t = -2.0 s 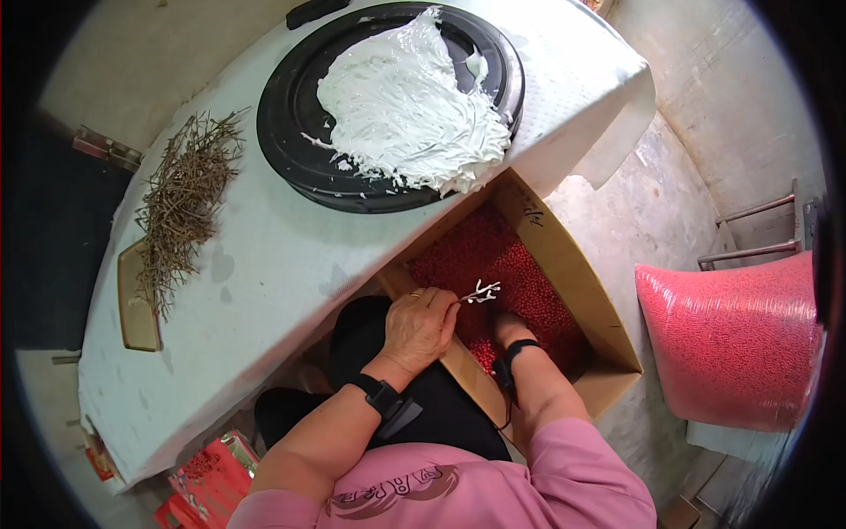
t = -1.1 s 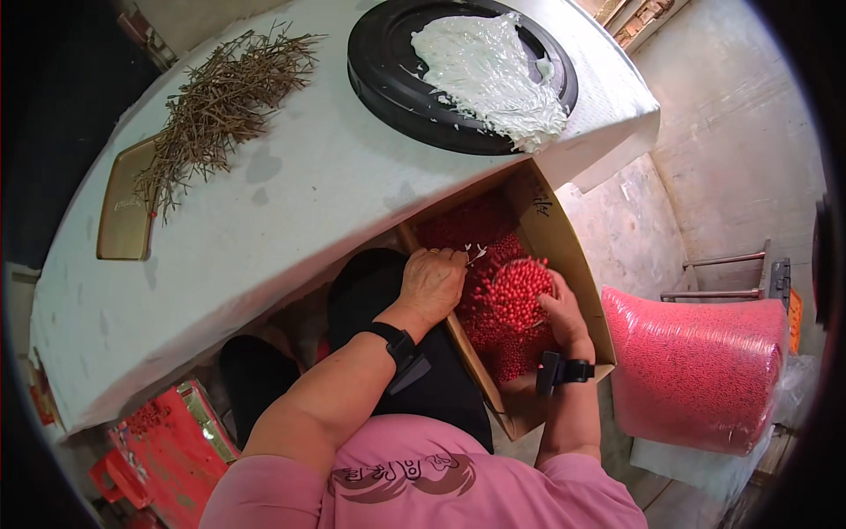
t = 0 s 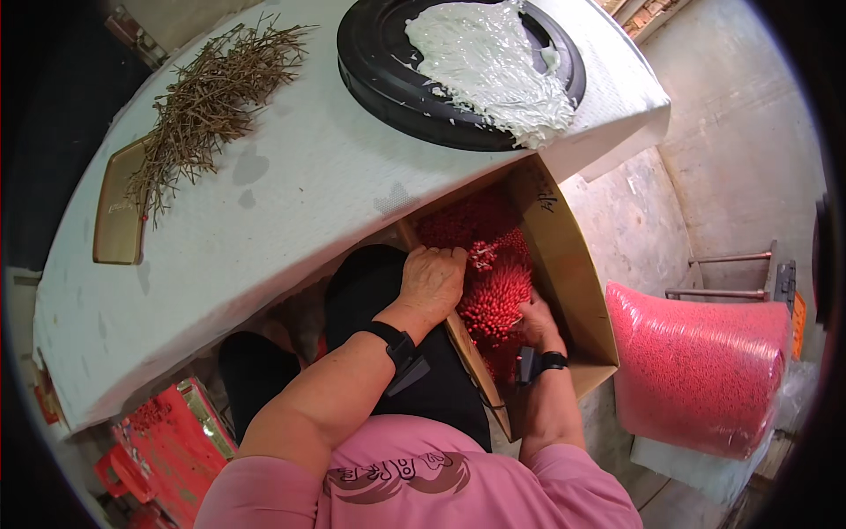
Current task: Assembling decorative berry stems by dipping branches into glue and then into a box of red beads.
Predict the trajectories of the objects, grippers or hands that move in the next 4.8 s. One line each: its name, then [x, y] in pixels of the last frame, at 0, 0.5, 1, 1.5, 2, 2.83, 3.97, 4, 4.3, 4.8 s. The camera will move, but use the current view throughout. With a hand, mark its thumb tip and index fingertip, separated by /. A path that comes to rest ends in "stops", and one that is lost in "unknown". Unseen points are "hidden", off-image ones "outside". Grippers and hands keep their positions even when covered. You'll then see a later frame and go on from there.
small branched twig with glue-coated tips: [481, 254] [485, 253] [489, 252] [489, 256] [488, 259] hidden hidden hidden [491, 253] [475, 234]
small white bowl: [502, 304] [530, 253] [509, 311] [556, 253] [502, 304] [534, 250] [550, 246] [549, 244] [551, 244] [540, 258]
right hand: [516, 304]/[516, 282] [521, 273]/[553, 231] [500, 313]/[507, 301] [542, 270]/[580, 227] [491, 311]/[506, 288] [522, 267]/[555, 235] [560, 255]/[572, 228] [561, 253]/[574, 226] [560, 254]/[582, 223] [538, 273]/[564, 241]

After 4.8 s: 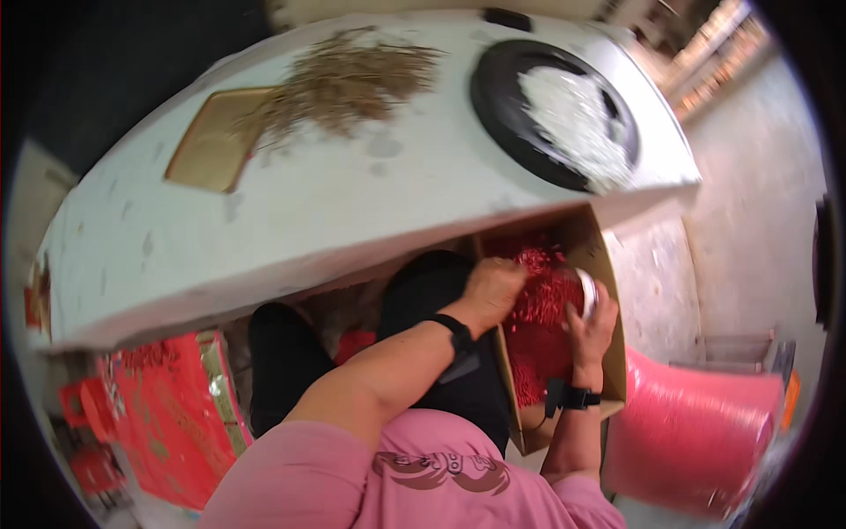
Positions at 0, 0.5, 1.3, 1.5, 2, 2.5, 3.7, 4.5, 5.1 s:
small branched twig with glue-coated tips: [531, 261] [533, 260] [117, 382] [110, 386] [117, 376] [179, 351] stops
left hand: [518, 283]/[515, 281] [517, 280]/[520, 274] [138, 402]/[134, 397] [122, 403]/[120, 401] [131, 394]/[129, 392] [191, 366]/[186, 362] [181, 378]/[182, 378] unknown
right hand: [573, 306]/[600, 282] [538, 340]/[543, 326] [524, 267]/[533, 252] [367, 239]/[343, 215] [287, 247]/[266, 215] [276, 259]/[256, 221] [277, 262]/[250, 231] [376, 159]/[370, 133] [379, 132]/[379, 128]

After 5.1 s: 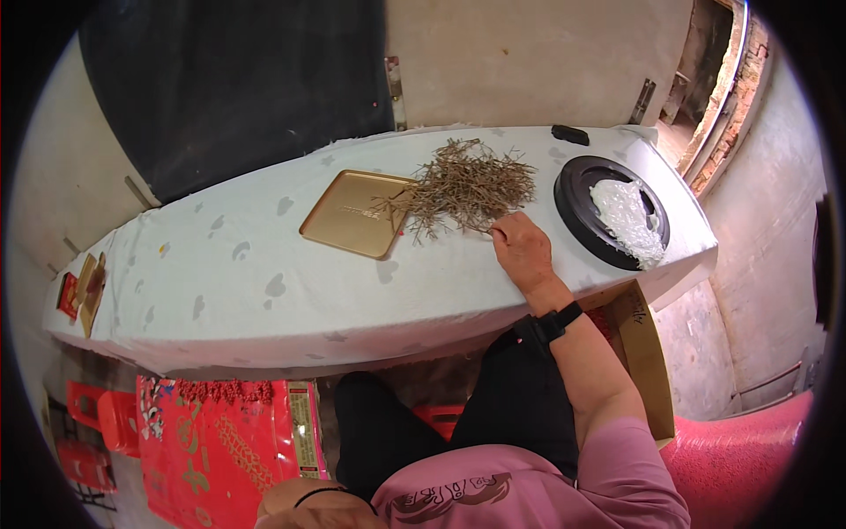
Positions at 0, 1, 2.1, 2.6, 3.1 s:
small forked twig: hidden [509, 245] [557, 275] [650, 227] [634, 232]
long-stemmed brown twig: hidden [499, 241] [470, 234] stops
left hand: outside [494, 257]/[496, 255] [465, 249]/[464, 241] [465, 252]/[464, 244] [467, 256]/[466, 248]
right hand: [496, 232]/[497, 229] [519, 233]/[520, 218] [583, 290]/[576, 285] [663, 234]/[662, 228] [651, 241]/[648, 241]

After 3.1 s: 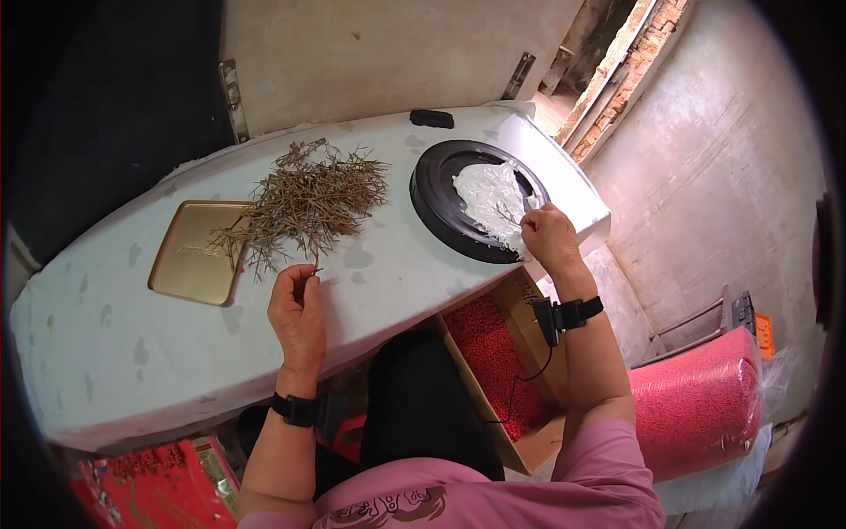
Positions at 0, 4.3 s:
small forked twig: [508, 216] [542, 236]
right hand: [529, 223]/[526, 223] [563, 234]/[562, 232]

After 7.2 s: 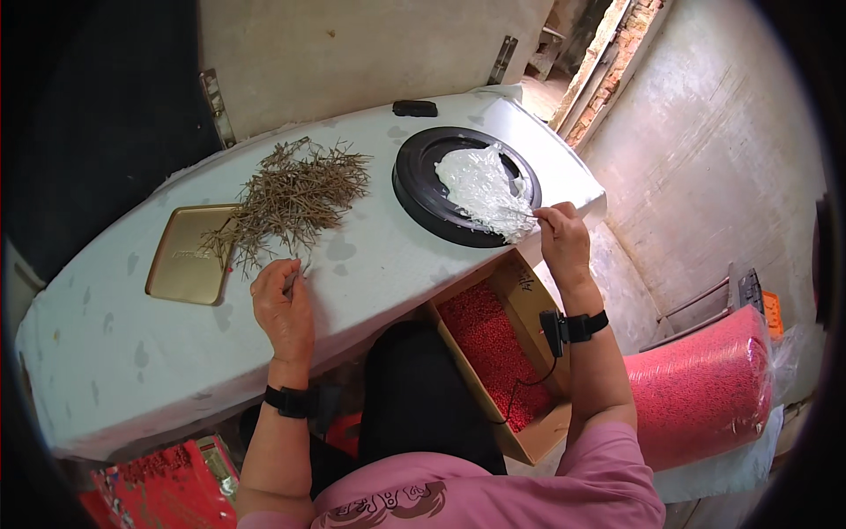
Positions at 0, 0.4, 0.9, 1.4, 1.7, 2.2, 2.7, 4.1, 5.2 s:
small white bowl: hidden hidden hidden hidden hidden [477, 410] [495, 382] [514, 339] [507, 335]
small forked twig: [520, 216] [524, 220] [517, 289] [480, 319] [483, 324] [482, 328] [470, 330] hidden hidden
left hand: [297, 276]/[294, 262] [437, 307]/[441, 293] [522, 310]/[522, 309] [466, 334]/[468, 329] [468, 333]/[470, 329] [466, 336]/[466, 334] [452, 336]/[453, 337] [452, 335]/[454, 331] [453, 332]/[456, 328]
right hand: [543, 215]/[537, 212] [546, 234]/[543, 229] [527, 319]/[527, 311] [483, 355]/[483, 339] [469, 392]/[466, 385] [488, 403]/[486, 400] [511, 376]/[503, 361] [525, 343]/[529, 316] [520, 329]/[526, 311]

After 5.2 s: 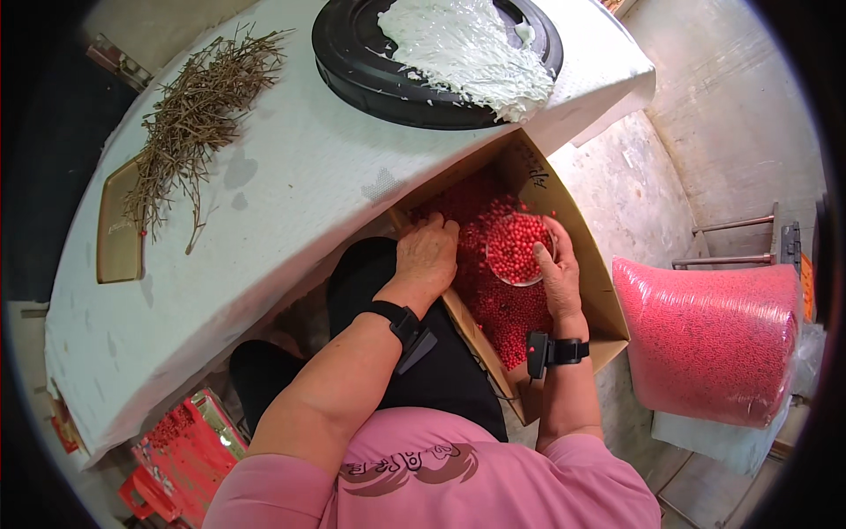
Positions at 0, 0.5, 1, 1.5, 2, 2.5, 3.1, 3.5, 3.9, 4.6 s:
small white bowl: [518, 249] [512, 278] [517, 256] [512, 278] [519, 261] [517, 251] [520, 252] [516, 237] [508, 289] [532, 251]
small forked twig: hidden [472, 240] [470, 239] [475, 243] [472, 226] [473, 226] [470, 229] [468, 231] [466, 233] [487, 220]
left hand: [443, 245]/[447, 239] [448, 242]/[449, 239] [447, 241]/[449, 238] [448, 241]/[450, 240] [447, 244]/[447, 241] [448, 243]/[448, 242] [445, 243]/[445, 240] [441, 243]/[446, 236] [441, 236]/[445, 233] [462, 234]/[456, 223]
right hand: [536, 244]/[545, 217] [500, 281]/[513, 267] [535, 263]/[542, 230] [499, 288]/[517, 265] [537, 264]/[544, 237] [507, 259]/[531, 229] [529, 266]/[536, 235] [509, 248]/[527, 217] [495, 290]/[497, 274] [530, 261]/[546, 231]

